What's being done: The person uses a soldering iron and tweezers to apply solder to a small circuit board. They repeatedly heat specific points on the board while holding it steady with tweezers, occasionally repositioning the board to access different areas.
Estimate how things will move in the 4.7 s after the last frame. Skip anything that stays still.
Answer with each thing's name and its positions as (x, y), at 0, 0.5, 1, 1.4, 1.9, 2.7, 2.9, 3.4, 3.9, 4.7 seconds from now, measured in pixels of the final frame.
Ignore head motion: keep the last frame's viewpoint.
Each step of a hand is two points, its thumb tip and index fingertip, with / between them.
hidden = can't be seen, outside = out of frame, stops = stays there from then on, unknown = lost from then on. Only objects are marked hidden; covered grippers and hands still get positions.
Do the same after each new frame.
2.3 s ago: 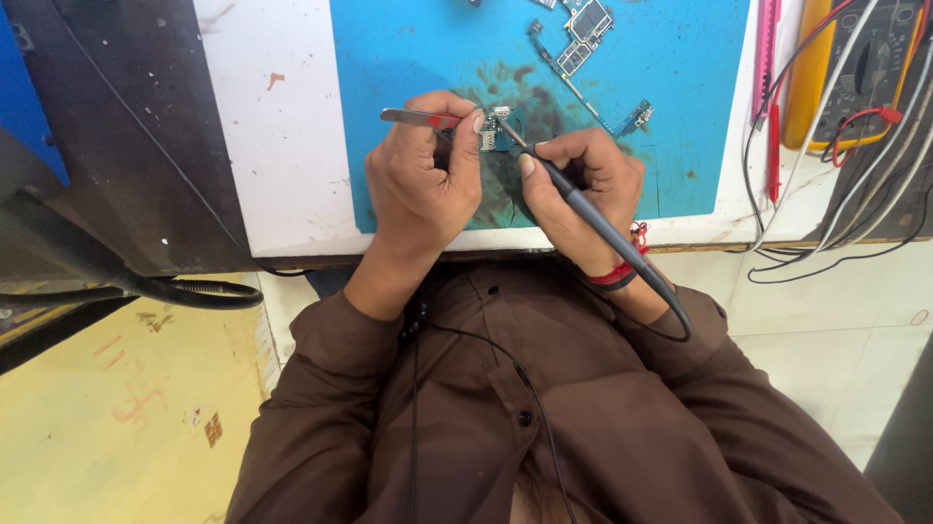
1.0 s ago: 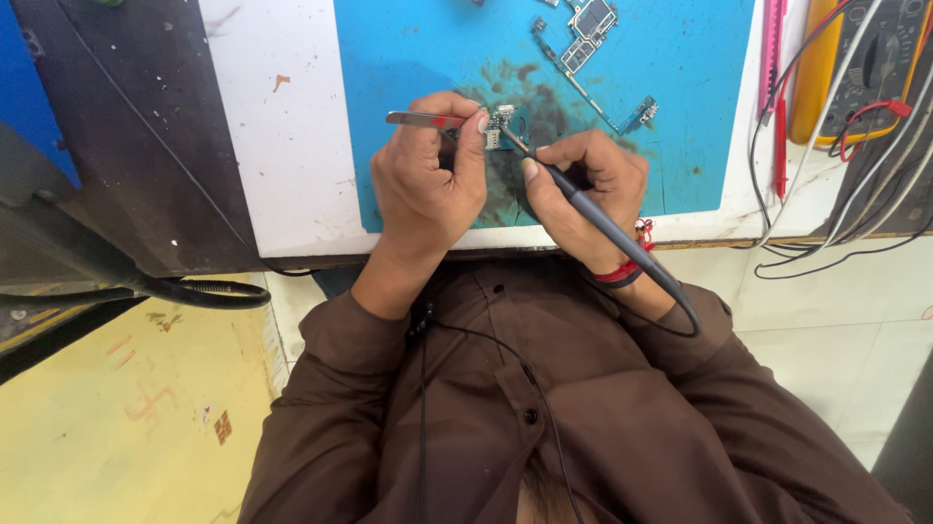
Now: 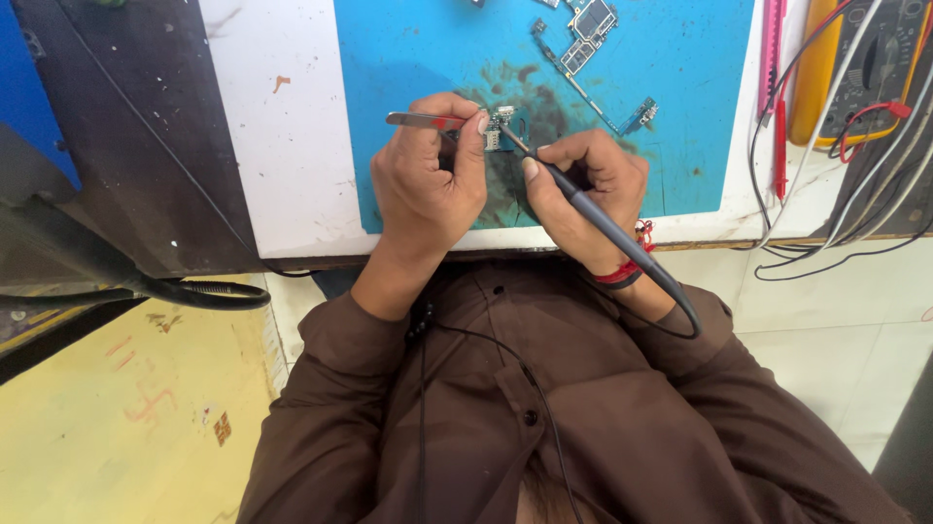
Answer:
grey soldering iron: (585, 205) (583, 204) (584, 204) (583, 203) (583, 203) (549, 184) (550, 187) (593, 193) (581, 209) (577, 210)
metal tweezers with red mark: (434, 122) (434, 121) (435, 122) (435, 122) (436, 122) (406, 129) (395, 124) (410, 124) (422, 125) (424, 128)
green circuit board: (494, 135) (494, 135) (494, 135) (494, 135) (494, 135) (482, 131) (489, 116) (474, 106) stops
left hand: (482, 115)/(469, 113) (483, 114)/(470, 112) (483, 116)/(470, 114) (483, 114)/(472, 114) (484, 115)/(471, 113) (454, 116)/(444, 106) (442, 114)/(429, 102) (461, 120)/(447, 105) (467, 118)/(457, 113) (470, 119)/(456, 118)
right hand: (533, 160)/(548, 156) (532, 161)/(545, 159) (533, 158)/(547, 156) (532, 155)/(547, 152) (531, 156)/(546, 153) (514, 164)/(532, 107) (509, 170)/(537, 119) (547, 140)/(571, 107) (526, 171)/(543, 163) (525, 170)/(539, 163)

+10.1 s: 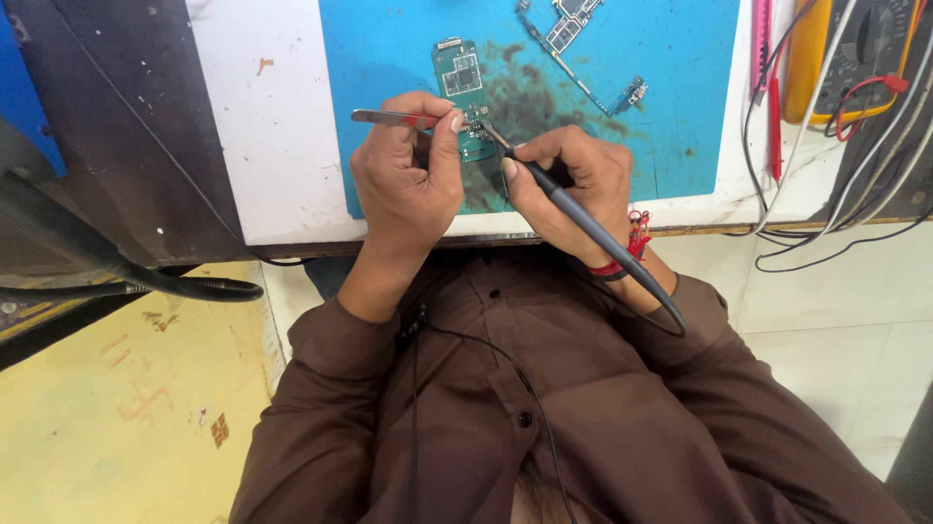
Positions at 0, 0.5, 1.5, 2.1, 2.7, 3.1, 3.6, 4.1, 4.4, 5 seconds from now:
grey soldering iron: (563, 201) (570, 200) (521, 157) (540, 162) (583, 150) (551, 147) (567, 154) (580, 194) (569, 197) (567, 195)
metal tweezers with red mark: (411, 119) (411, 120) (356, 142) (365, 140) (403, 128) (401, 123) (396, 113) (407, 111) (409, 114) (413, 118)
green circuit board: (464, 99) (464, 99) (475, 144) (494, 137) (489, 119) (482, 107) (479, 105) (482, 102) stops
left hand: (457, 111)/(445, 107) (457, 113)/(446, 109) (394, 129)/(379, 114) (402, 127)/(390, 115) (454, 125)/(440, 107) (449, 116)/(434, 102) (444, 106)/(430, 92) (452, 102)/(444, 94) (452, 103)/(442, 101) (454, 106)/(444, 104)
right hand: (511, 162)/(526, 155) (515, 157)/(529, 148) (488, 117)/(490, 80) (512, 156)/(503, 88) (534, 112)/(546, 62) (522, 115)/(521, 63) (514, 114)/(536, 50) (525, 155)/(538, 146) (516, 162)/(530, 151) (511, 163)/(525, 151)

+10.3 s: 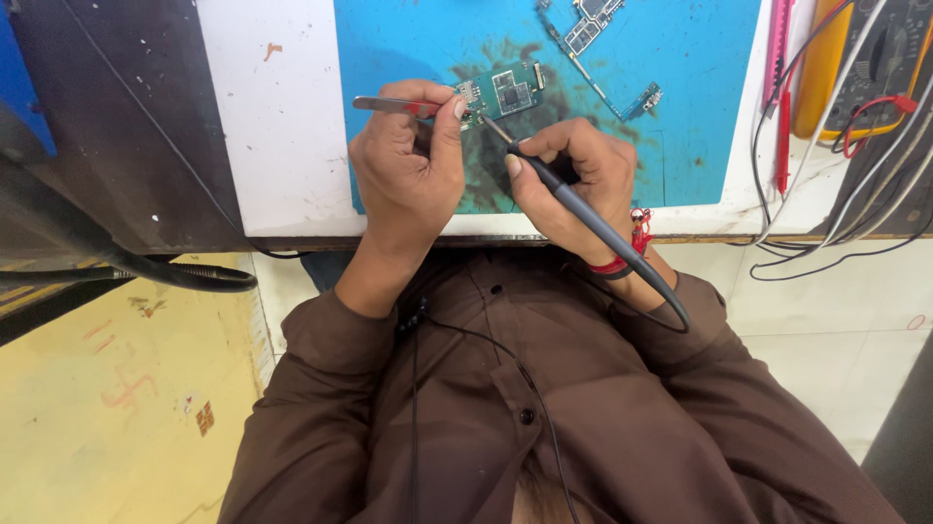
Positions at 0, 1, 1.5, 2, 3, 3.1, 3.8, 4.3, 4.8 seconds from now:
metal tweezers with red mark: (414, 108) hidden hidden hidden (308, 11) (310, 10) (287, 15) hidden hidden

